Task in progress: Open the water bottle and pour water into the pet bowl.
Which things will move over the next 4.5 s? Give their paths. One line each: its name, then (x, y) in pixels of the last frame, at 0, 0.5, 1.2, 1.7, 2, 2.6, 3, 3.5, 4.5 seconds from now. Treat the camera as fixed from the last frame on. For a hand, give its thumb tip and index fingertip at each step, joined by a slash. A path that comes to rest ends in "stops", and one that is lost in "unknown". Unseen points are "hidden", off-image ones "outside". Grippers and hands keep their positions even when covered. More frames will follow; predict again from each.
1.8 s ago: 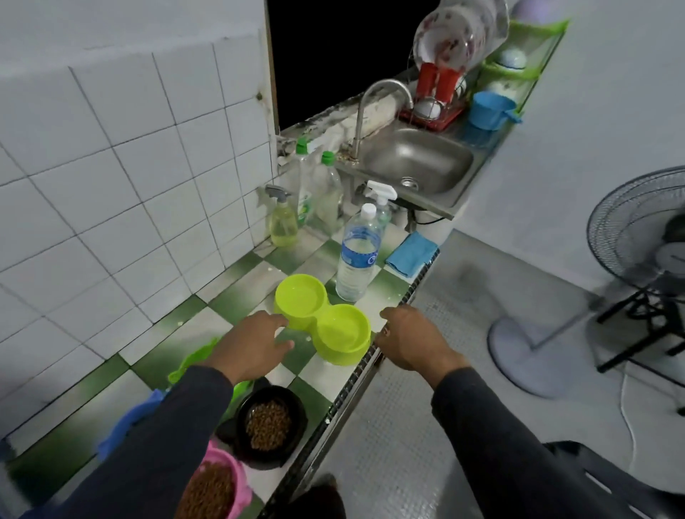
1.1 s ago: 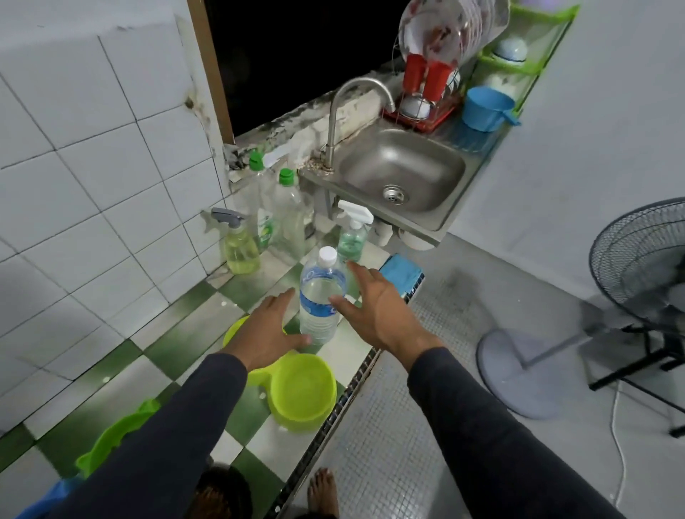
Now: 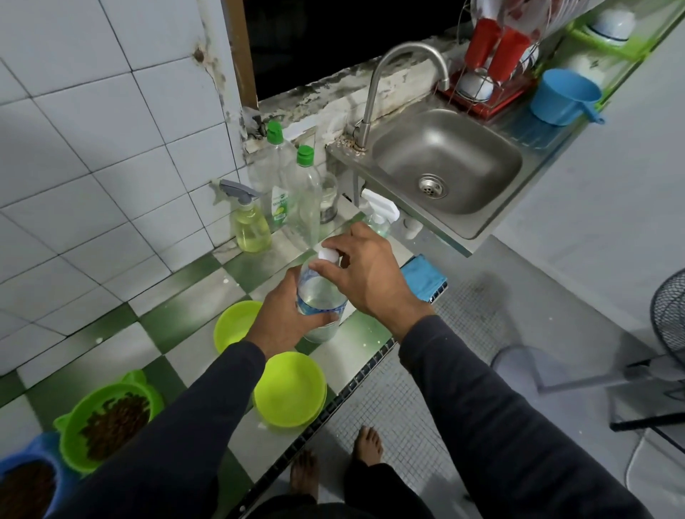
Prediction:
left hand: (341, 315)/(317, 272) (339, 315)/(317, 274) (339, 316)/(318, 274) (339, 318)/(319, 274) (339, 319)/(319, 275) (339, 317)/(318, 271) (339, 319)/(318, 271) (339, 319)/(319, 273) (332, 293)/(320, 250)
right hand: (315, 261)/(325, 247) (327, 267)/(317, 249) (331, 270)/(316, 248) (331, 273)/(312, 255) (308, 268)/(331, 251) (326, 268)/(315, 250) (327, 268)/(313, 252) (312, 264)/(320, 249) (340, 371)/(341, 355)

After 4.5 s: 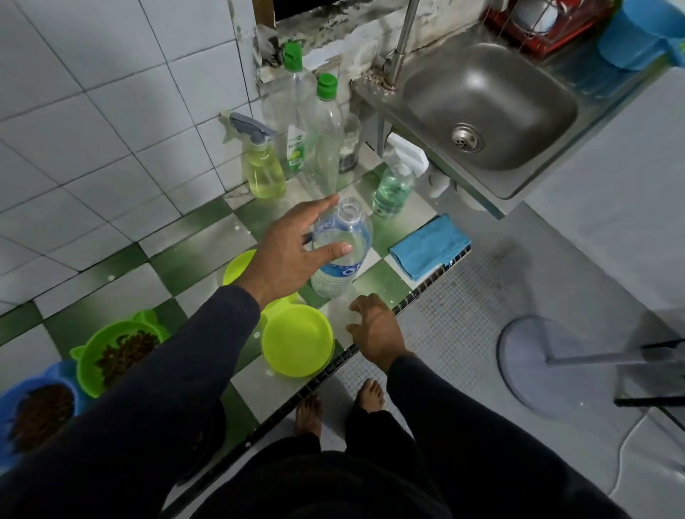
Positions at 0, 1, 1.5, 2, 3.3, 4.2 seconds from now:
clear water bottle with blue label: (341, 250) (339, 248) (338, 242) (341, 248) (394, 435) (374, 407)
left hand: (347, 246)/(337, 197) (345, 242)/(333, 198) (341, 234)/(330, 192) (341, 238)/(328, 192) (369, 428)/(360, 391) (333, 385)/(325, 363)
right hand: (349, 328)/(352, 312) (318, 293)/(345, 259) (317, 283)/(341, 253) (320, 291)/(349, 258) (400, 482)/(411, 428) (390, 457)/(402, 411)

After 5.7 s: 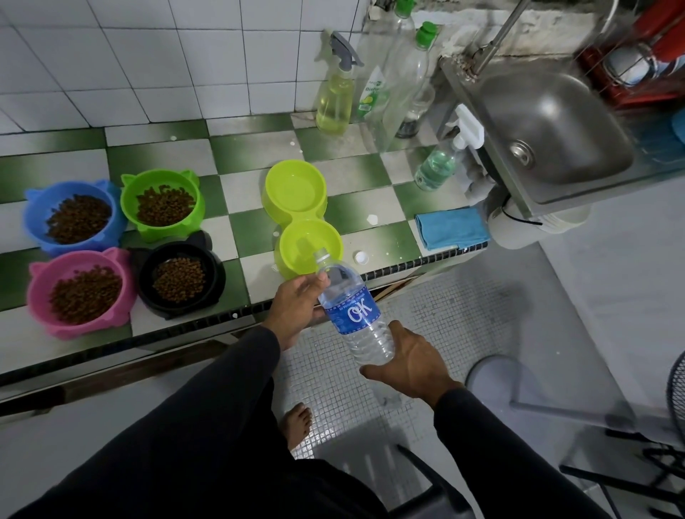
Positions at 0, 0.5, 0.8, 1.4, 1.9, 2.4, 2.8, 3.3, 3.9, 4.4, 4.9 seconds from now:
clear water bottle with blue label: (356, 317) (357, 318) (358, 320) (358, 323) (357, 324) (358, 324) (357, 324) (357, 323) (359, 323) (358, 320) (354, 281)
left hand: (325, 274)/(332, 278) (323, 273)/(330, 277) (322, 274)/(329, 278) (322, 277)/(331, 282) (322, 277)/(330, 282) (322, 276)/(332, 281) (321, 277)/(330, 282) (320, 276)/(329, 282) (323, 276)/(332, 283) (326, 272)/(329, 274) (319, 232)/(325, 234)
right hand: (359, 367)/(383, 343) (362, 369)/(384, 342) (363, 369)/(386, 343) (362, 374)/(385, 346) (361, 374)/(384, 344) (364, 373)/(384, 343) (362, 374)/(385, 344) (362, 373)/(384, 344) (365, 373)/(386, 345) (357, 369)/(378, 343) (352, 329)/(371, 300)

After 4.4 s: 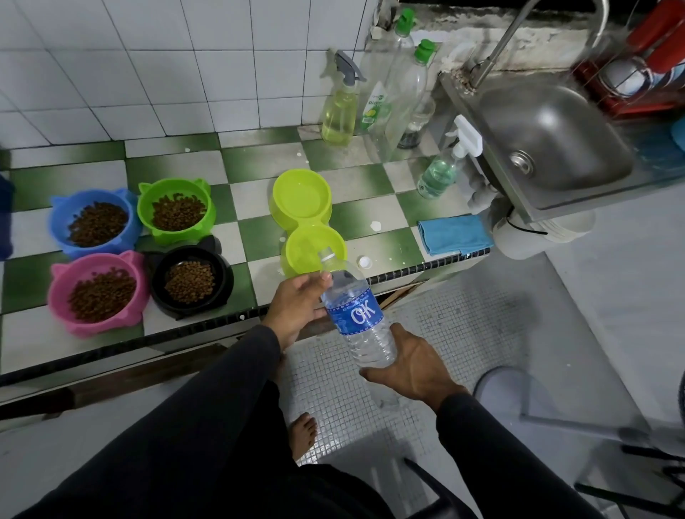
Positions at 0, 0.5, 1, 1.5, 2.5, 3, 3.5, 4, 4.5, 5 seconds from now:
clear water bottle with blue label: (361, 320) (357, 282) (352, 260) (351, 253) stops
left hand: (329, 272)/(333, 275) (323, 234)/(329, 237) (318, 210)/(323, 216) (315, 206)/(323, 217) (314, 211)/(322, 222) (312, 211)/(320, 224) (313, 210)/(322, 223) (314, 209)/(324, 223) (314, 210)/(324, 224) (316, 204)/(323, 218)
right hand: (360, 368)/(381, 344) (355, 328)/(373, 301) (348, 301)/(368, 280) (352, 296)/(370, 272) (355, 293)/(375, 270) stops

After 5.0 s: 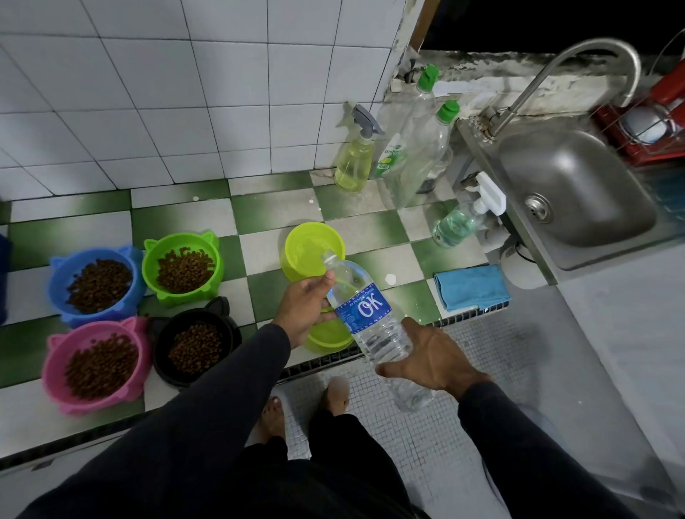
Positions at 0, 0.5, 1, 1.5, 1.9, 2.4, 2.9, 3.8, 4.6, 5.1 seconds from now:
clear water bottle with blue label: (371, 319) (371, 305) (392, 248) (403, 233) (400, 244) (411, 240) (411, 241) (401, 239) stops
white bottle cap: hidden (413, 298) (413, 298) (413, 298) (413, 298) (413, 298) (421, 301) (495, 177) (469, 186) (455, 192)
left hand: (332, 271)/(338, 281) (338, 257)/(338, 259) (387, 224)/(371, 198) (420, 217)/(407, 173) (424, 238)/(408, 196) (423, 238)/(411, 198) (422, 240)/(410, 199) (402, 264)/(394, 217) stops
right hand: (376, 369)/(393, 336) (372, 358)/(390, 326) (379, 308)/(404, 279) (393, 264)/(398, 240) (386, 281)/(398, 251) (376, 306)/(394, 290) (382, 320)/(389, 309) (435, 206)/(447, 194) (428, 219)/(430, 188) (434, 213)/(424, 181)

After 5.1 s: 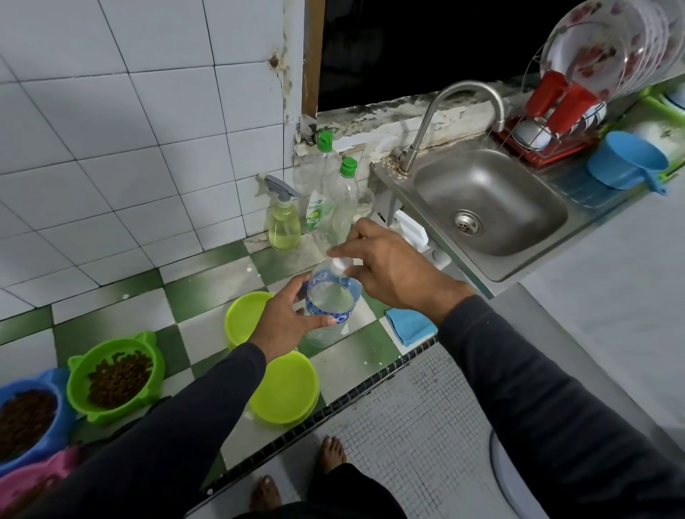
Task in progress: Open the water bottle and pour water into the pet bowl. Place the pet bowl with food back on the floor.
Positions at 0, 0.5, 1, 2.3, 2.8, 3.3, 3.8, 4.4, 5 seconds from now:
left hand: (335, 320)/(322, 279) (334, 319)/(321, 279) (334, 321)/(322, 280) (333, 320)/(316, 274) (290, 337)/(274, 298) (229, 438)/(200, 391) outside outside outside
right hand: (345, 272)/(329, 244) (327, 267)/(342, 253) (322, 267)/(349, 259) (327, 278)/(335, 250) (319, 319)/(336, 258) (302, 400)/(314, 342) (209, 518)/(209, 439) outside/(75, 506) outside/(139, 453)

